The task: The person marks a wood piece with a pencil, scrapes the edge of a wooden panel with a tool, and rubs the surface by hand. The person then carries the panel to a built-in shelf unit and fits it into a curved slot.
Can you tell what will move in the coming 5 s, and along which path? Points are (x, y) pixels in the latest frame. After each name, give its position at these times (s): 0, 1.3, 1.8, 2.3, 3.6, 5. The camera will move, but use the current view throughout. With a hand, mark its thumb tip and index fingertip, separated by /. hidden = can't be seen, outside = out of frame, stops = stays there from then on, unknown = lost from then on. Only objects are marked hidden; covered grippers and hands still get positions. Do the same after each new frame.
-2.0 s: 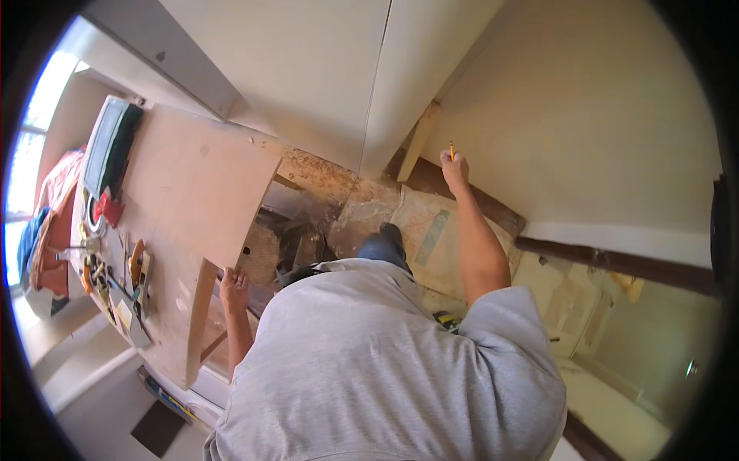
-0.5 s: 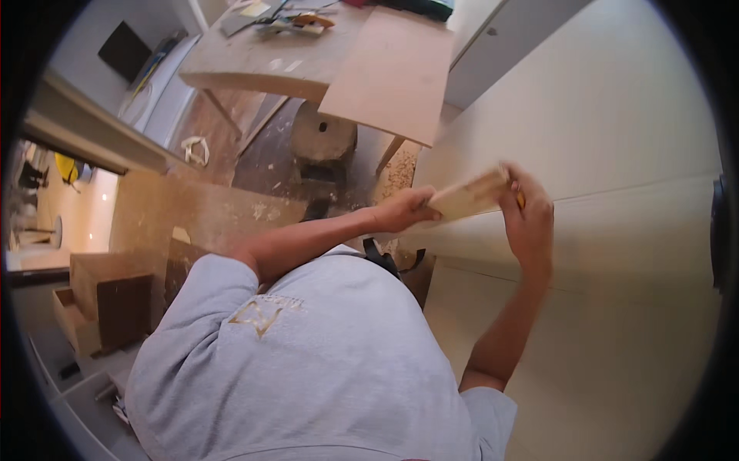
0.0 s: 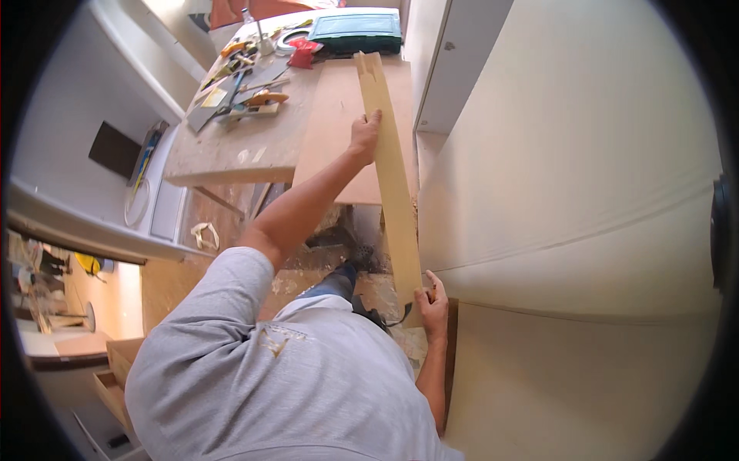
long pale wooden plank: (393, 184) (388, 160) (390, 163) (390, 152) (394, 144) (396, 144)
left hand: (380, 108)/(382, 115) (410, 104)/(396, 83) (413, 104)/(399, 86) (405, 98)/(390, 83) (411, 116)/(392, 92) (412, 109)/(398, 94)
right hand: (418, 286)/(426, 273) (402, 219)/(406, 220) (405, 218)/(406, 221) (403, 220)/(401, 223) (402, 229)/(401, 228) (404, 233)/(402, 234)

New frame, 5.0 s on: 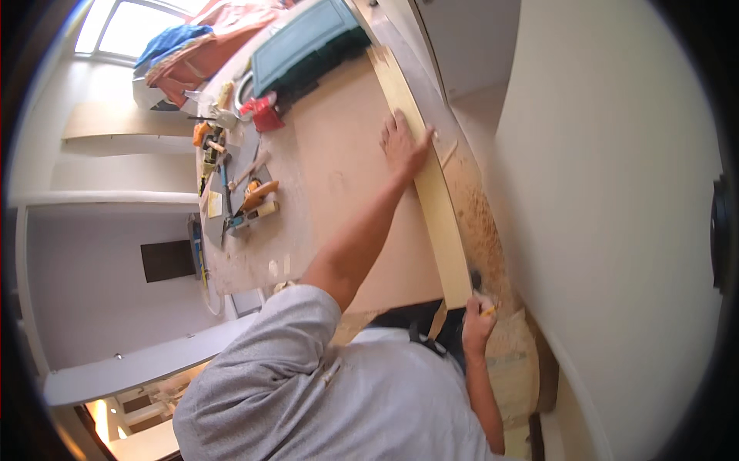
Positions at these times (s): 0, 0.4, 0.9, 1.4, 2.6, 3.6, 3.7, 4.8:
yellow pencil: (487, 311) (486, 309) (484, 304) (485, 301) (444, 93) (403, 64) (404, 66) (461, 206)
long pale wooden plank: (427, 171) (429, 187) (430, 193) (429, 189) (422, 165) (419, 156) (420, 155) hidden
right hand: (472, 293)/(471, 290) (469, 294)/(466, 290) (469, 289)/(466, 287) (472, 287)/(468, 284) (446, 81)/(436, 86) (405, 62)/(405, 60) (407, 64)/(404, 63) (461, 203)/(457, 193)

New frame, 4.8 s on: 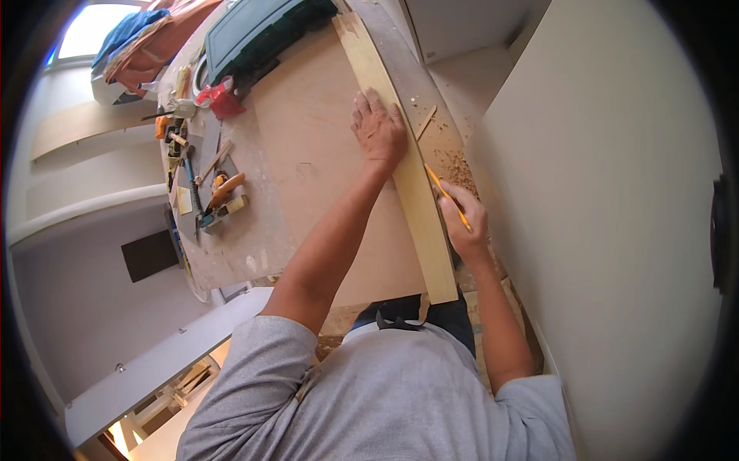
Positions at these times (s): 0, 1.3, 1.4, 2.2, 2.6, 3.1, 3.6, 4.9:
yellow pencil: (448, 198) (470, 257) (479, 303) (477, 383) hidden hidden hidden (333, 305)
long pale wooden plank: hidden (414, 180) (414, 177) (335, 254) (496, 406) (539, 356) (545, 288) hidden
right hand: (448, 196)/(445, 183) (471, 255)/(466, 244) (481, 299)/(477, 288) (475, 345)/(484, 322) (453, 434)/(470, 430) (558, 354)/(564, 351) (563, 284)/(564, 284) (369, 307)/(371, 282)

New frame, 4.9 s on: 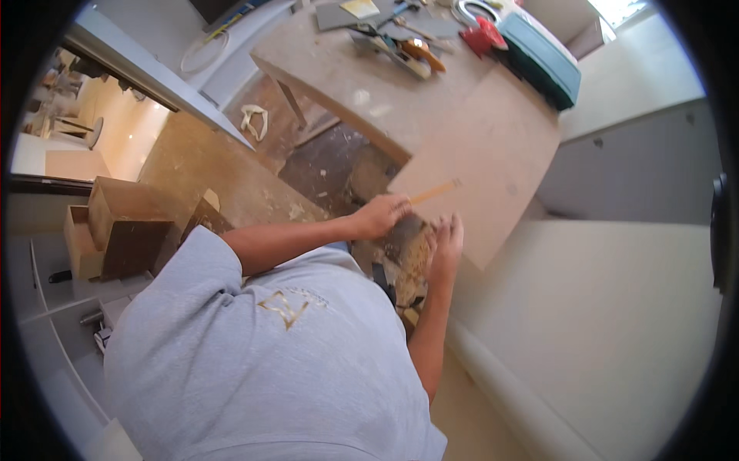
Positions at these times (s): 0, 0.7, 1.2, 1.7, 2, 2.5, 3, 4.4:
yellow pencil: (432, 192) (380, 58) stops
plywood panel: (483, 161) (483, 161) (483, 161) (483, 161) (470, 148) (469, 151) (463, 158) (463, 158)
metal hand plane: (395, 55) (395, 55) (384, 50) (553, 201) (549, 167) (550, 146) (558, 125) (532, 200)
left hand: (410, 206)/(407, 205) (369, 99)/(367, 78) (345, 179)/(346, 178) (409, 164)/(403, 150) (439, 108)/(416, 88) (500, 150)/(500, 120) (501, 149)/(502, 124) (510, 142)/(507, 118)
right hand: (448, 221)/(448, 210) (430, 103)/(434, 99) (397, 67)/(404, 62) (544, 205)/(538, 209) (544, 171)/(536, 173) (552, 144)/(543, 144) (557, 127)/(547, 128) (528, 207)/(519, 207)

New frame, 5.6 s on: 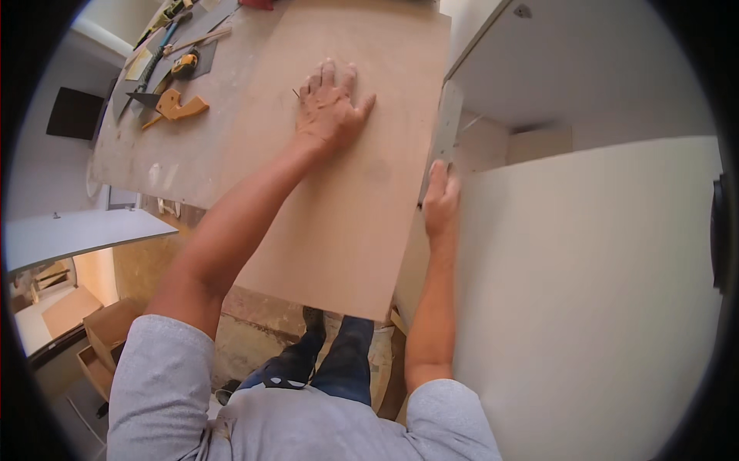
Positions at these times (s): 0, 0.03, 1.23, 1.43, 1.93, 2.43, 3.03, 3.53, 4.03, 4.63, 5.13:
metal hand plane: (442, 141) (436, 152) (434, 220) (438, 145) (436, 147) (443, 129) (432, 161) (440, 127) (416, 253) (456, 80) (425, 232)
right hand: (437, 157)/(430, 164) (432, 172)/(426, 179) (424, 236)/(420, 237) (433, 161)/(427, 172) (432, 164)/(427, 168) (437, 143)/(432, 157) (426, 179)/(419, 189) (434, 139)/(429, 151) (409, 268)/(406, 267) (451, 86)/(443, 100) (421, 251)/(416, 262)

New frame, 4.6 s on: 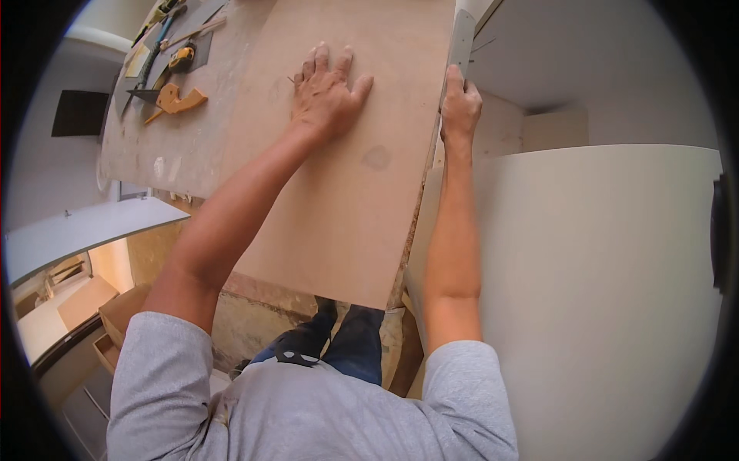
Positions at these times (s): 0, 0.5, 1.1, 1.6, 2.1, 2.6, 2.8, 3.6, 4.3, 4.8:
metal hand plane: (458, 58) (429, 217) (451, 36) (429, 205) (447, 99) (427, 200) (448, 106) (444, 107) (445, 112) (430, 243)
right hand: (453, 64)/(446, 79) (424, 237)/(420, 247) (446, 39)/(442, 59) (419, 225)/(415, 230) (439, 117)/(434, 137) (414, 225)/(411, 232) (437, 125)/(435, 143) (430, 134)/(429, 152) (432, 138)/(431, 153) (420, 268)/(419, 268)

